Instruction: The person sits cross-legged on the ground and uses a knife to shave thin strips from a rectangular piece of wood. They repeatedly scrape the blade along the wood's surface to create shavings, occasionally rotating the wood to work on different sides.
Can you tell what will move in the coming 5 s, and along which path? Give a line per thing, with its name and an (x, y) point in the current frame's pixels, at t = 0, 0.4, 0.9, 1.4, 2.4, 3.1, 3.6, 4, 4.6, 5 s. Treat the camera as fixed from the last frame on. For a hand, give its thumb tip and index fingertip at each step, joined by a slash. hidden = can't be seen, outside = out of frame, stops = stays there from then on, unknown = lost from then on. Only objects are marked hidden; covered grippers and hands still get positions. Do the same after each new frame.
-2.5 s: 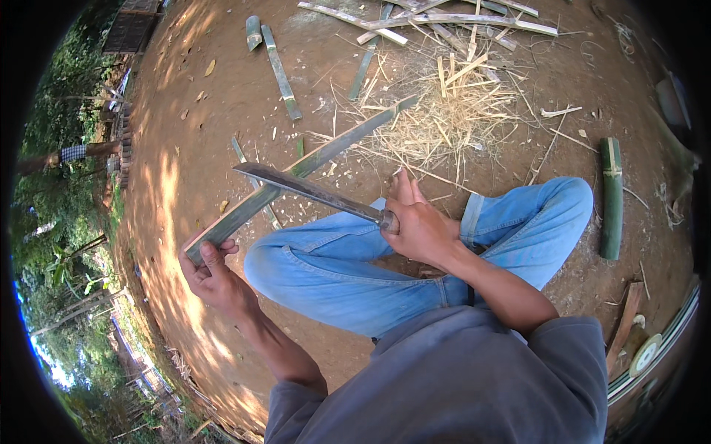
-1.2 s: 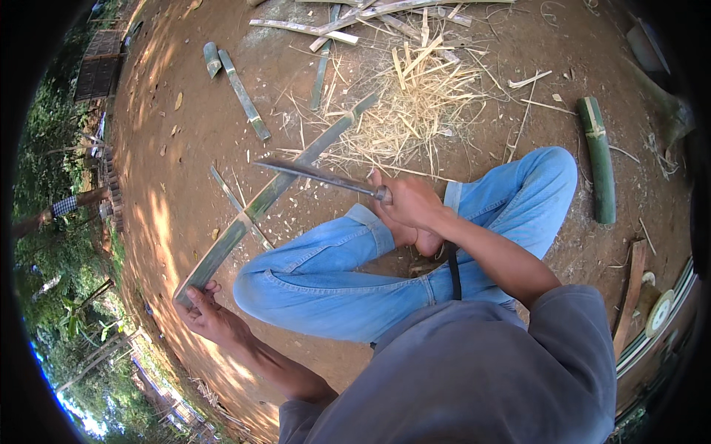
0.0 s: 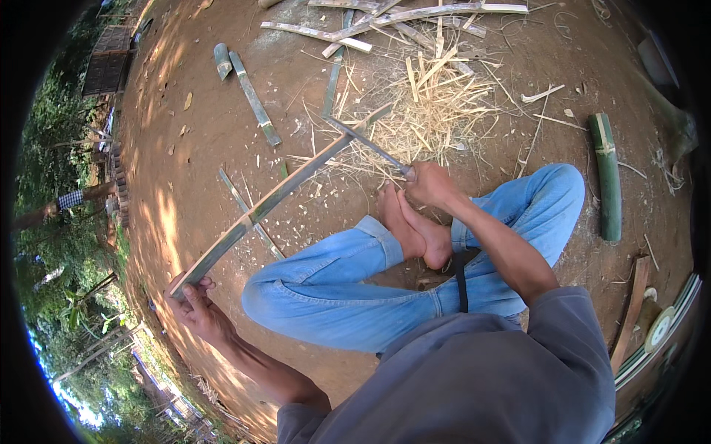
long machete knife: (375, 149) (347, 175) (421, 129) (395, 145) (371, 168) (410, 137) (397, 146) (402, 136) (303, 258) (343, 225)
thin bamboo slat: (280, 193) (283, 195) (286, 186) (287, 194) (286, 198) (293, 192) (292, 197) (293, 202) (278, 226) (290, 248)
left hand: (185, 287)/(186, 277) (189, 294)/(190, 281) (186, 288)/(188, 277) (192, 298)/(188, 285) (198, 292)/(189, 287) (208, 296)/(195, 296) (211, 302)/(199, 303) (223, 313)/(212, 312) (226, 304)/(187, 297) (249, 318)/(211, 312)
right hand: (410, 179)/(415, 177) (401, 200)/(406, 199) (431, 159)/(437, 165) (422, 179)/(424, 177) (421, 183)/(424, 179) (434, 176)/(436, 171) (431, 173)/(434, 172) (432, 174)/(434, 170) (380, 266)/(382, 250) (403, 268)/(403, 254)

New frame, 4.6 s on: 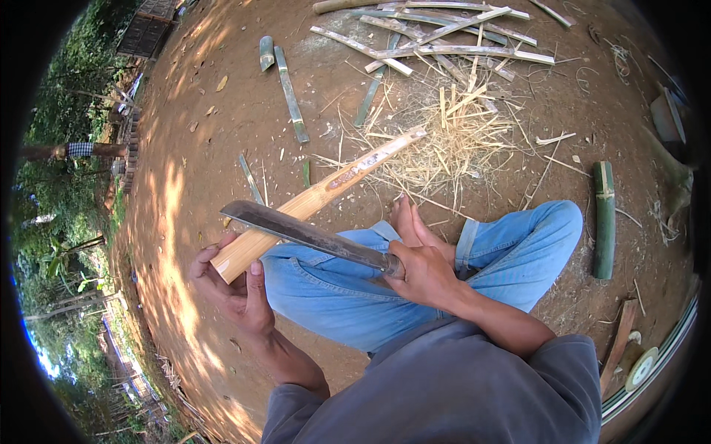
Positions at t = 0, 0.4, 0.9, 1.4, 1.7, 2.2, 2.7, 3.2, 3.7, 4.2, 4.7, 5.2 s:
long machete knife: (322, 241) (365, 218) (361, 228) (364, 232) (338, 265) (374, 233) (380, 220) (341, 271) (342, 277) (355, 252) (372, 222) (324, 165)
thin bamboo slat: (320, 194) (327, 216) (339, 221) (348, 224) (344, 219) (343, 225) (349, 220) (352, 223) (349, 222) (348, 217) (341, 220) (329, 225)
left hand: (249, 259)/(209, 243) (269, 277)/(229, 264) (286, 293)/(243, 282) (291, 300)/(249, 292) (285, 299)/(249, 295) (289, 300)/(247, 293) (297, 304)/(254, 295) (298, 309)/(251, 293) (292, 305)/(241, 294) (288, 301)/(239, 289) (288, 295)/(241, 284) (302, 287)/(258, 274)
right hand: (394, 261)/(398, 246) (413, 267)/(415, 254) (408, 280)/(410, 266) (410, 286)/(412, 277) (406, 298)/(409, 286) (422, 280)/(426, 270) (423, 278)/(428, 268) (418, 289)/(419, 274) (417, 292)/(421, 281) (424, 279)/(426, 269) (422, 273)/(429, 263) (359, 248)/(364, 206)

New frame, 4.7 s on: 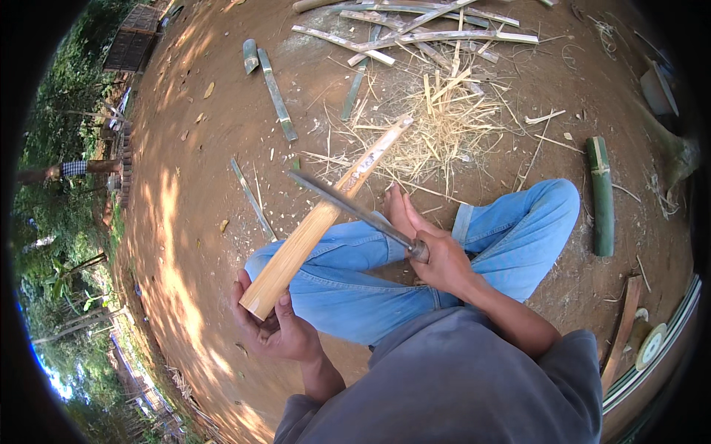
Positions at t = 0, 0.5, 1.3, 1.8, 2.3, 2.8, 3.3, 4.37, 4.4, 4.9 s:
long machete knife: (361, 213) (306, 158) (284, 137) (360, 191) (385, 175) (377, 170) (351, 204) (399, 147) (406, 144) (428, 143)
thin bamboo slat: (327, 211) (314, 217) (318, 189) (311, 200) (322, 195) (321, 186) (312, 181) (313, 168) (312, 168) (306, 169)
left hand: (278, 290)/(232, 281) (290, 280)/(246, 269) (249, 252)/(203, 233) (254, 263)/(240, 264) (259, 272)/(243, 272) (243, 275)/(228, 274) (222, 262)/(212, 259) (208, 250)/(198, 245) stops
right hand: (416, 261)/(422, 251) (347, 238)/(350, 196) (327, 204)/(334, 169) (403, 230)/(413, 227) (414, 220)/(423, 221) (415, 197)/(422, 195) (405, 217)/(409, 208) (432, 172)/(437, 174) (434, 171)/(438, 173) (444, 167)/(449, 173)

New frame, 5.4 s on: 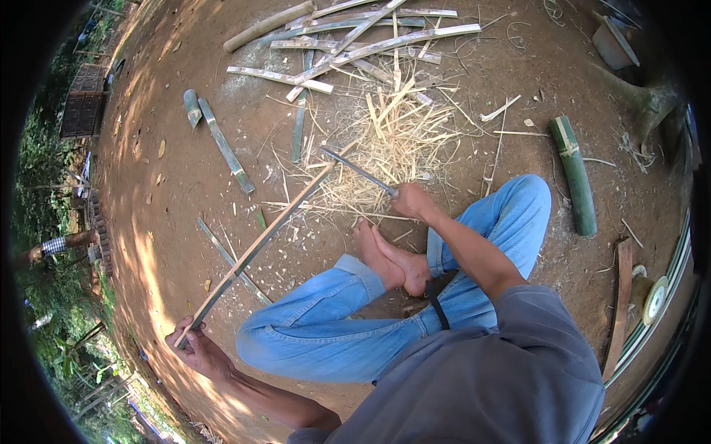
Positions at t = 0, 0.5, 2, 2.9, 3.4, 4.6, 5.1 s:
long machete knife: (362, 172) (370, 165) (358, 200) (365, 196) (382, 175) (322, 235) (375, 178)
thin bamboo slat: (264, 238) (261, 241) (284, 249) (281, 249) (281, 248) (276, 259) (283, 249)
left hand: (187, 337)/(185, 328) (183, 330)/(181, 321) (209, 345)/(206, 348) (215, 346)/(212, 346) (216, 347)/(217, 347) (215, 351)/(218, 355) (217, 351)/(220, 355)
right hand: (395, 194)/(402, 195) (391, 192)/(398, 195) (389, 224)/(397, 220) (399, 217)/(403, 215) (404, 206)/(408, 204) (371, 247)/(374, 241) (395, 215)/(400, 213)

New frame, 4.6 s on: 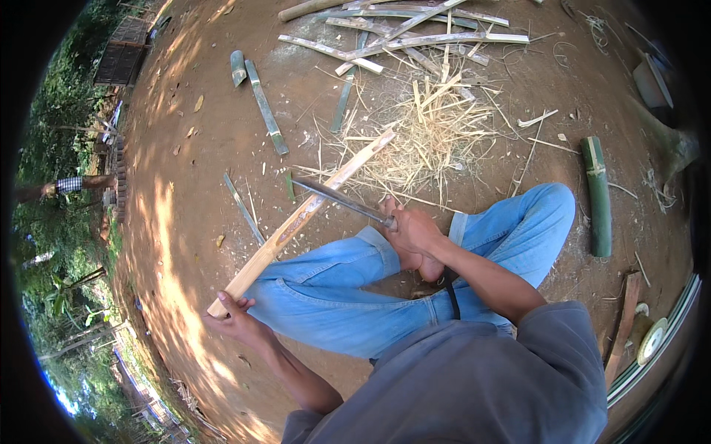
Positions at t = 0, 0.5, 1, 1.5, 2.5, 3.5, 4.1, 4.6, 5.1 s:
long machete knife: (349, 203) (409, 160) (449, 155) (453, 172) (445, 181) (420, 132) (450, 147) stops
thin bamboo slat: (298, 220) (306, 211) (264, 220) (250, 251) (245, 259) stops
thick split bamboo piece: (331, 52) (331, 52) (331, 52) (331, 52) (331, 52) (331, 52) (331, 52) (325, 53) (300, 84)
left hand: (217, 294)/(219, 300) (219, 294)/(221, 300) (211, 330)/(213, 325) (280, 321)/(284, 313) outside (266, 276)/(262, 258) (263, 268)/(262, 257) (260, 267)/(257, 258) (267, 268)/(256, 255)
right hand: (395, 223)/(399, 219) (423, 199)/(427, 199) (460, 200)/(465, 202) (462, 214)/(470, 217) (463, 216)/(468, 219) (432, 167)/(442, 167) (418, 99)/(422, 95) (380, 83)/(386, 73) (312, 99)/(308, 112)

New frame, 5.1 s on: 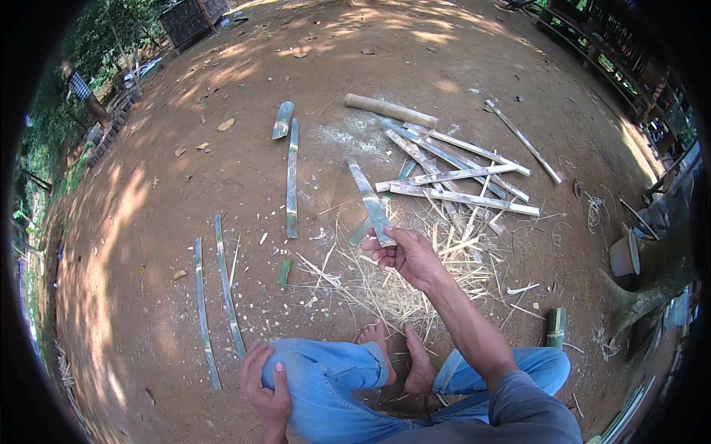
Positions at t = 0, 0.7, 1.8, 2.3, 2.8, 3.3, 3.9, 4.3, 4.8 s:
long machete knife: (441, 295) (441, 295) (436, 286) (420, 292) (296, 363) (350, 326) (398, 291) (397, 296) (423, 283)
thick split bamboo piece: (371, 203) (393, 337) (301, 236) (307, 272) (344, 327) (336, 333) (318, 309) (307, 307) (304, 293)
left hand: (279, 369)/(269, 351) (372, 371)/(394, 360) (209, 214)/(209, 204) (220, 286)/(214, 268) (275, 385)/(264, 375) (266, 396)/(253, 385) (227, 371)/(217, 360) (207, 359)/(196, 345) (199, 339)/(188, 324)
right hand: (387, 231)/(372, 237) (412, 355)/(375, 362) (455, 320)/(465, 307) (421, 351)/(427, 345) (365, 394)/(374, 380) (392, 370)/(394, 359) (414, 323)/(418, 324) (411, 328)/(415, 326) (427, 313)/(429, 315)

